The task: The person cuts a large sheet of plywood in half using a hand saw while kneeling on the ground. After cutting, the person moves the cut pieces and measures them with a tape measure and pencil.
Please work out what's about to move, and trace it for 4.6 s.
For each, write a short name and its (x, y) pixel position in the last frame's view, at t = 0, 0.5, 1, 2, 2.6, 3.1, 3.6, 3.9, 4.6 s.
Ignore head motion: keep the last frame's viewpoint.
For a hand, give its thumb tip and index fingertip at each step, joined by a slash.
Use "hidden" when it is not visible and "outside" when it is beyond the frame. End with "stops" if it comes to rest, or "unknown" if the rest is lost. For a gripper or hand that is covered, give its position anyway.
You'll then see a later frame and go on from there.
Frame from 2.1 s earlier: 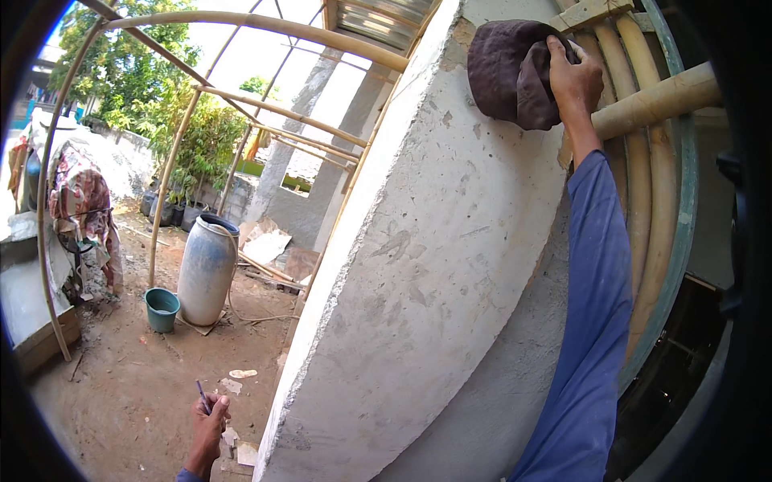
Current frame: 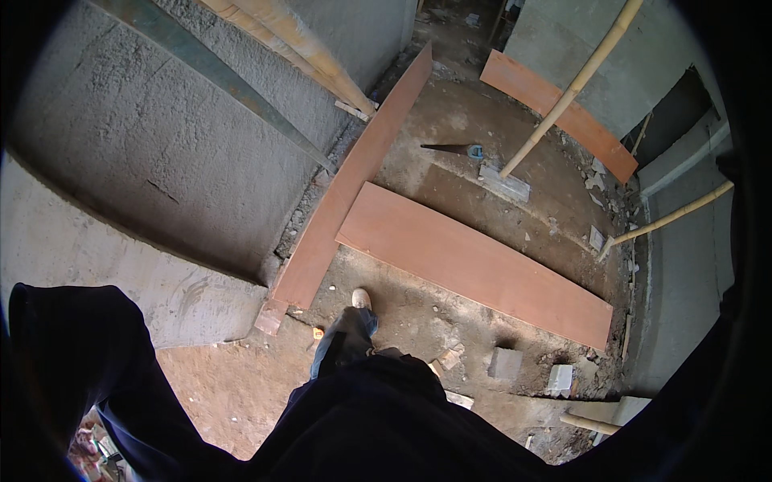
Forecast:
purple pencil: hidden (238, 108) (365, 364) (351, 278) (357, 232) (341, 233) (372, 252) (370, 251) (363, 258)
orange tape measure: (318, 333) (318, 333) (318, 333) (318, 333) (318, 333) (318, 333) (318, 333) (321, 330) (359, 263)

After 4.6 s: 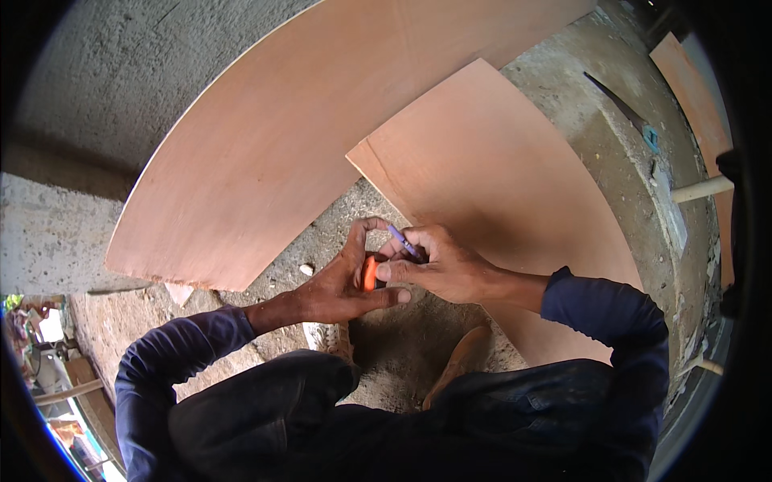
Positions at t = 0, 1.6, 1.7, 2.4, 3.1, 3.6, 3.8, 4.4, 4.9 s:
purple pencil: (404, 242) (530, 95) (531, 98) (547, 155) (556, 246) (471, 249) (345, 121) (531, 68) (519, 75)
orange tape measure: (373, 274) (347, 199) (346, 199) (342, 204) (342, 200) (346, 202) (339, 198) (330, 193) (338, 179)
left hand: (408, 294)/(394, 227) (369, 184)/(371, 206) (369, 183)/(370, 205) (368, 181)/(373, 196) (372, 179)/(377, 196) (377, 180)/(383, 197) (370, 176)/(376, 193) (363, 184)/(370, 201) (357, 194)/(367, 212)
right hand: (383, 272)/(385, 265) (516, 94)/(527, 87) (518, 99)/(528, 91) (529, 156)/(532, 148) (542, 227)/(533, 237) (456, 225)/(442, 268) (319, 125)/(325, 182) (507, 67)/(516, 72) (509, 71)/(510, 72)

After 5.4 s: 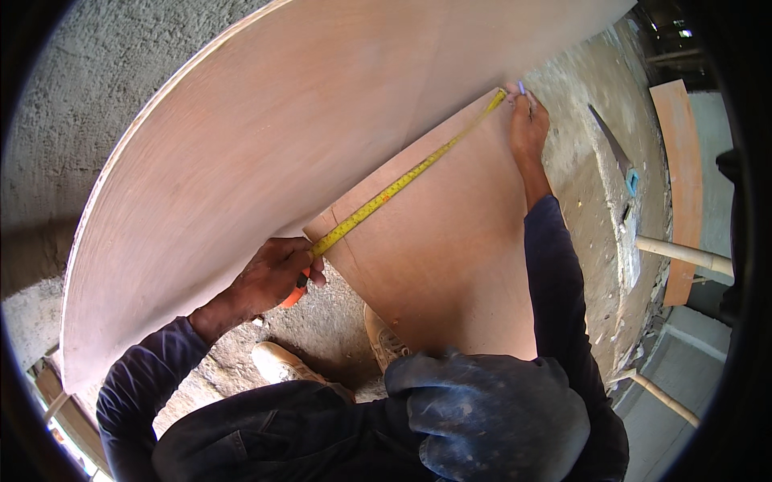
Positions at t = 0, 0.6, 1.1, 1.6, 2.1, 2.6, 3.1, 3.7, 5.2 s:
purple pencil: (525, 96) (523, 101) (550, 108) (368, 193) (367, 187) (366, 189) (371, 195) (374, 203) (375, 192)
orange tape measure: (294, 292) (302, 275) (299, 279) (297, 283) stops
left hand: (306, 255)/(316, 275) (308, 248)/(318, 266) (308, 243)/(316, 264) (315, 237)/(316, 266) stops
right hand: (514, 88)/(513, 87) (510, 95)/(509, 92) (541, 86)/(526, 76) (335, 210)/(341, 199) (338, 212)/(334, 210) (336, 216)/(337, 208) (337, 219)/(338, 212) (336, 221)/(338, 216) (341, 215)/(339, 211)

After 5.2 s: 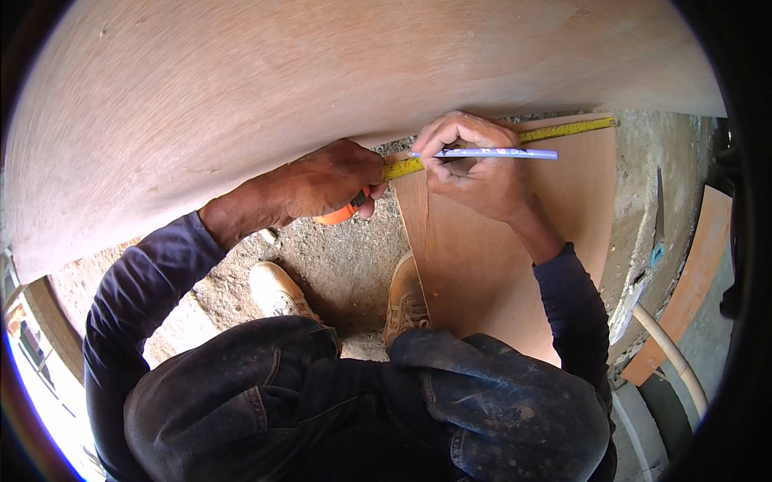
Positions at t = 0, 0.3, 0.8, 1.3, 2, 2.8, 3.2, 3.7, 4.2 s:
purple pencil: (482, 153) (479, 155) (496, 163) (500, 166) (510, 160) (491, 168) (483, 163) stops
orange tape measure: (341, 211) (342, 212) (341, 222) (340, 227) (354, 233) (352, 226) (345, 221) (341, 216) (341, 216)
left hand: (390, 165)/(371, 203) (384, 173)/(370, 204) (386, 179)/(371, 208) (374, 184)/(361, 213) (385, 184)/(378, 211) (380, 178)/(370, 207) (381, 176)/(371, 207) (378, 176)/(367, 205) (386, 170)/(369, 206)
right hand: (430, 160)/(434, 155) (426, 163)/(431, 156) (435, 164)/(446, 160) (445, 166)/(448, 160) (451, 156)/(462, 152) (437, 163)/(440, 159) (427, 169)/(435, 163) stops

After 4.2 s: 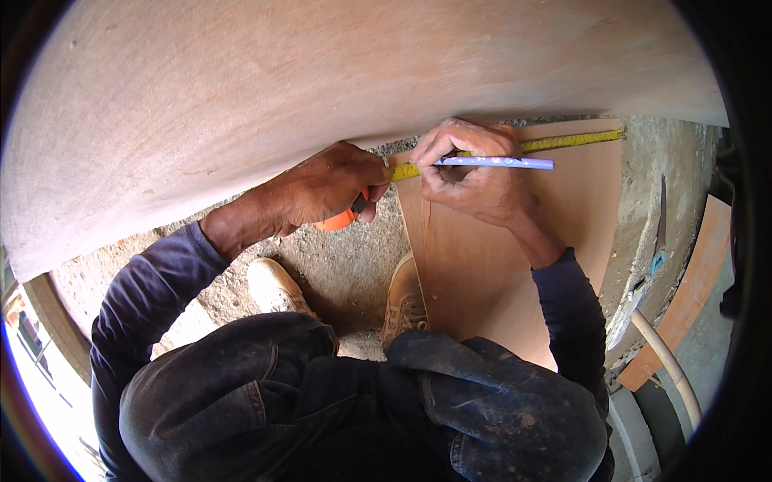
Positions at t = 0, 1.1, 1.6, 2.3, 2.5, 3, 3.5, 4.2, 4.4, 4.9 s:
purple pencil: (485, 163) (485, 164) (484, 160) (479, 160) (476, 157) (479, 152) (495, 148) (578, 211) (654, 233) (663, 391)
orange tape measure: (341, 216) (341, 214) (342, 213) (341, 213) (340, 214) (340, 213) (337, 211) (353, 240) (365, 274) (311, 326)
left hand: (388, 170)/(370, 206) (388, 170)/(370, 205) (389, 171)/(370, 205) (383, 173)/(366, 203) (383, 174)/(366, 202) (386, 174)/(365, 205) (379, 170)/(374, 201) (391, 194)/(388, 224) (399, 235)/(396, 264) (340, 319)/(321, 340)
right hand: (426, 169)/(434, 164) (425, 162)/(433, 162) (426, 158)/(435, 158) (422, 160)/(435, 158) (421, 167)/(431, 165) (422, 163)/(434, 159) (433, 152)/(444, 152) (532, 159)/(498, 154) (630, 187)/(594, 168) (661, 351)/(661, 308)

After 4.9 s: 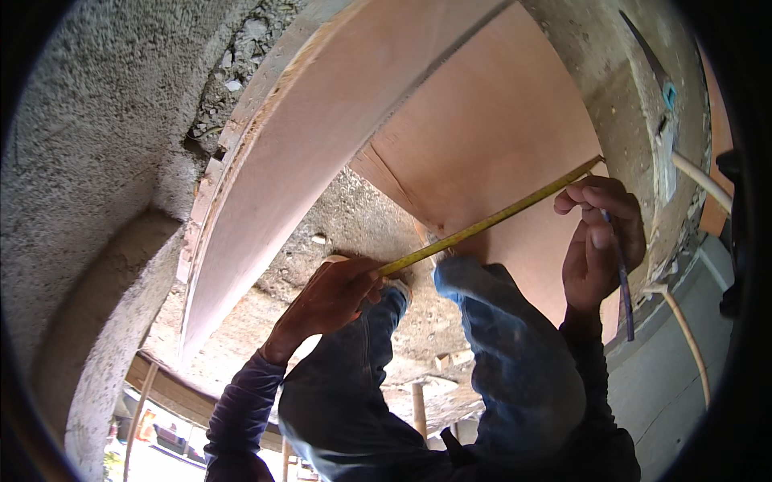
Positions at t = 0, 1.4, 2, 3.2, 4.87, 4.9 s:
purple pencil: (620, 265) outside outside (555, 451) hidden hidden
orange tape measure: (359, 287) outside outside (597, 405) (585, 418) (583, 418)
left hand: (373, 275)/(371, 293) outside outside/(525, 479) (605, 404)/(600, 402) (592, 412)/(589, 413) (590, 412)/(587, 413)
right hand: (595, 227)/(588, 184) outside outside (562, 450)/(558, 443) (583, 427)/(578, 427) (585, 426)/(581, 426)

